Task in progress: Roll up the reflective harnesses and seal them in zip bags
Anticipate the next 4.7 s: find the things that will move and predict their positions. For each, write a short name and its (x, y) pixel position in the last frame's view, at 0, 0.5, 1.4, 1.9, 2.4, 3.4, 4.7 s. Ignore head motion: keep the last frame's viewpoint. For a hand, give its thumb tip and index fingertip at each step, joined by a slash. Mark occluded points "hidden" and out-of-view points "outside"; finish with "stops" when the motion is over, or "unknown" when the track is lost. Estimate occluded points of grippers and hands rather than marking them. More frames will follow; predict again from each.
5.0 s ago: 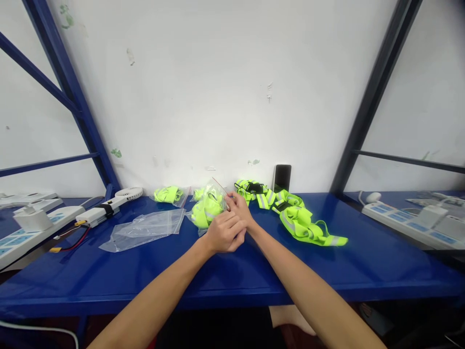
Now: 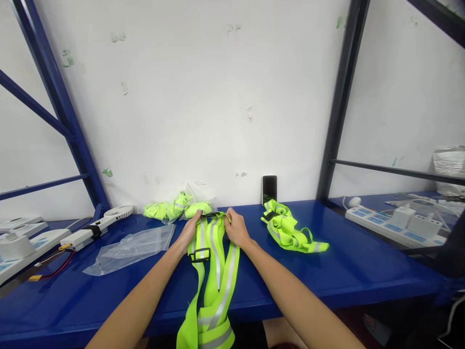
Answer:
neon yellow reflective harness: (212, 274) (212, 270) (216, 273) (218, 277) (216, 270) (230, 271) (228, 261)
left hand: (202, 211)/(209, 215) (201, 217)/(200, 210) (212, 223)/(213, 220) (206, 219)/(214, 223) (211, 223)/(207, 209) (201, 218)/(204, 205) (202, 212)/(222, 222)
right hand: (226, 216)/(227, 219) (220, 213)/(214, 207) (219, 220)/(218, 214) (225, 218)/(219, 218) (224, 218)/(224, 207) (214, 220)/(214, 221) (219, 227)/(216, 215)

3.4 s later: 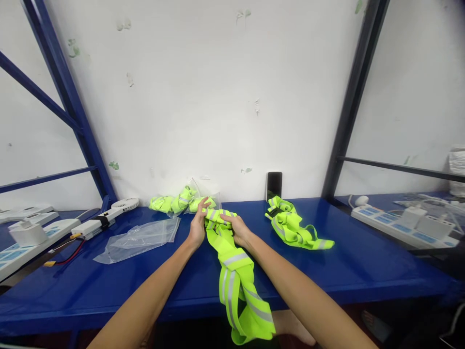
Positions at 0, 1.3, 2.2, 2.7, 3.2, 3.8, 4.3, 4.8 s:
neon yellow reflective harness: (234, 264) (232, 255) (222, 229) (219, 223) (223, 227) (232, 210) (228, 214) (224, 222)
left hand: (206, 212)/(209, 200) (207, 206)/(227, 217) (211, 210)/(203, 196) (214, 217)/(213, 201) (214, 226)/(222, 217) (235, 231)/(224, 206) (228, 236)/(233, 235) (220, 219)/(221, 214)
right hand: (219, 214)/(218, 215) (224, 221)/(221, 209) (231, 204)/(219, 208) (225, 206)/(216, 213) (223, 212)/(221, 210) (233, 205)/(238, 199) (229, 211)/(233, 201) (225, 221)/(224, 200)

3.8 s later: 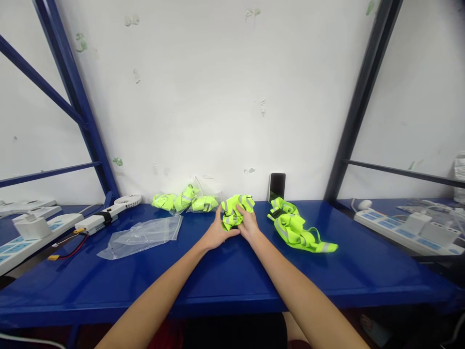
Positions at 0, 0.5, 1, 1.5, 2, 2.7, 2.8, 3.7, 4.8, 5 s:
neon yellow reflective harness: (235, 210) (231, 214) (227, 222) (223, 226) (224, 224) (217, 232) (217, 232) (213, 233) (221, 219) (227, 214)
clear zip bag: (148, 233) (148, 233) (148, 233) (148, 233) (148, 233) (148, 233) (148, 233) (148, 233) (159, 218) (191, 214)
left hand: (238, 231)/(227, 206) (231, 236)/(236, 235) (223, 219)/(224, 213) (222, 211)/(225, 210) (221, 211)/(221, 212) (217, 211)/(211, 218) (217, 211)/(211, 218) (224, 212)/(223, 214) (183, 210)/(185, 202) (202, 205)/(207, 199)
right hand: (236, 205)/(241, 199) (232, 210)/(236, 201) (228, 221)/(227, 200) (224, 208)/(224, 204) (228, 206)/(230, 200) (213, 235)/(212, 211) (213, 234)/(211, 213) unknown

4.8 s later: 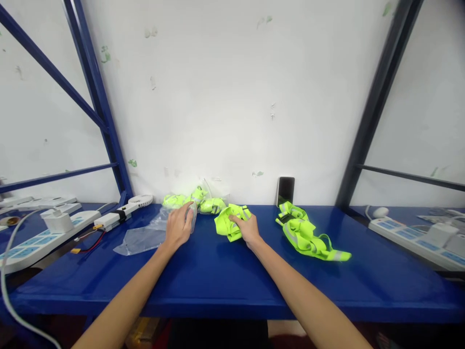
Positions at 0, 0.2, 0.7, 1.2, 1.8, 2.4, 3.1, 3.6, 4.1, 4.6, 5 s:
neon yellow reflective harness: (231, 221) (238, 217) (240, 218) (248, 214) (240, 222) (237, 222) (234, 223) (231, 224) (237, 220) (235, 221) (234, 222)
clear zip bag: (173, 218) (203, 215) (203, 214) (203, 228) (202, 228) (203, 226) (201, 231) (200, 232) (202, 226) (202, 225) (198, 233)
left hand: (195, 211)/(197, 204) (213, 207)/(218, 201) (209, 205)/(215, 202) (216, 226)/(222, 227) (219, 229)/(220, 235) (221, 225)/(221, 230) (225, 225)/(223, 219) (224, 227)/(229, 214) (232, 235)/(229, 211) (227, 235)/(233, 213) (230, 239)/(226, 207)
right hand: (232, 217)/(235, 214) (238, 211)/(239, 207) (238, 212)/(239, 208) (249, 210)/(254, 207) (239, 217)/(239, 214) (238, 216)/(239, 214) (233, 220)/(244, 203) (227, 222)/(237, 207) (236, 212)/(243, 208) unknown

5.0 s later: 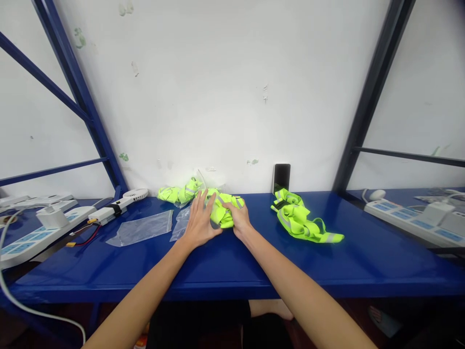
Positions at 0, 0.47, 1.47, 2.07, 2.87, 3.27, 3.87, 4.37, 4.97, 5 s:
neon yellow reflective harness: (225, 210) (222, 212) (223, 208) (223, 211) (225, 210) (223, 210) (219, 211) (221, 209) (214, 219) (214, 219)
clear zip bag: (187, 222) (185, 225) (189, 223) (190, 224) (194, 221) (194, 222) (197, 220) (212, 216) stops
left hand: (222, 226)/(216, 195) (225, 226)/(214, 196) (223, 221)/(213, 195) (225, 226)/(219, 199) (227, 227)/(217, 192) (227, 227)/(215, 196) (227, 229)/(215, 194) (220, 218)/(215, 200) (208, 214)/(206, 221) (208, 215)/(206, 221)
right hand: (224, 204)/(232, 198) (220, 207)/(228, 199) (221, 204)/(229, 197) (225, 205)/(234, 192) (224, 204)/(235, 195) (222, 205)/(232, 196) (217, 210)/(224, 200) (220, 211)/(224, 194) (215, 227)/(207, 214) (216, 228)/(207, 215)

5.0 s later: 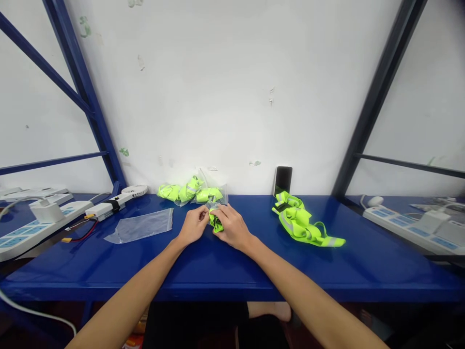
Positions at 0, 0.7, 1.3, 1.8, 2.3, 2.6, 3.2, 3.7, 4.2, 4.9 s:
neon yellow reflective harness: (216, 219) (221, 214) (218, 220) (218, 221) (221, 216) (220, 212) (219, 206) (217, 207) (219, 209) (219, 212)
clear zip bag: (214, 214) (217, 210) (215, 214) (215, 213) (218, 209) (217, 207) (215, 203) (214, 205) (215, 209) (218, 213)
left hand: (210, 214)/(208, 220) (215, 214)/(213, 219) (213, 209)/(217, 206) (214, 215)/(215, 218) (213, 211)/(216, 213) (215, 208)/(219, 209) (213, 208)/(212, 216) (215, 211)/(211, 221) (226, 219)/(213, 231) (217, 221)/(212, 228)
right hand: (218, 228)/(210, 215) (222, 223)/(214, 203) (226, 226)/(214, 216) (230, 227)/(212, 220) (231, 219)/(217, 213) (229, 217)/(218, 205) (221, 211)/(220, 198) (220, 213)/(216, 203) (228, 204)/(224, 198) (224, 217)/(222, 203)

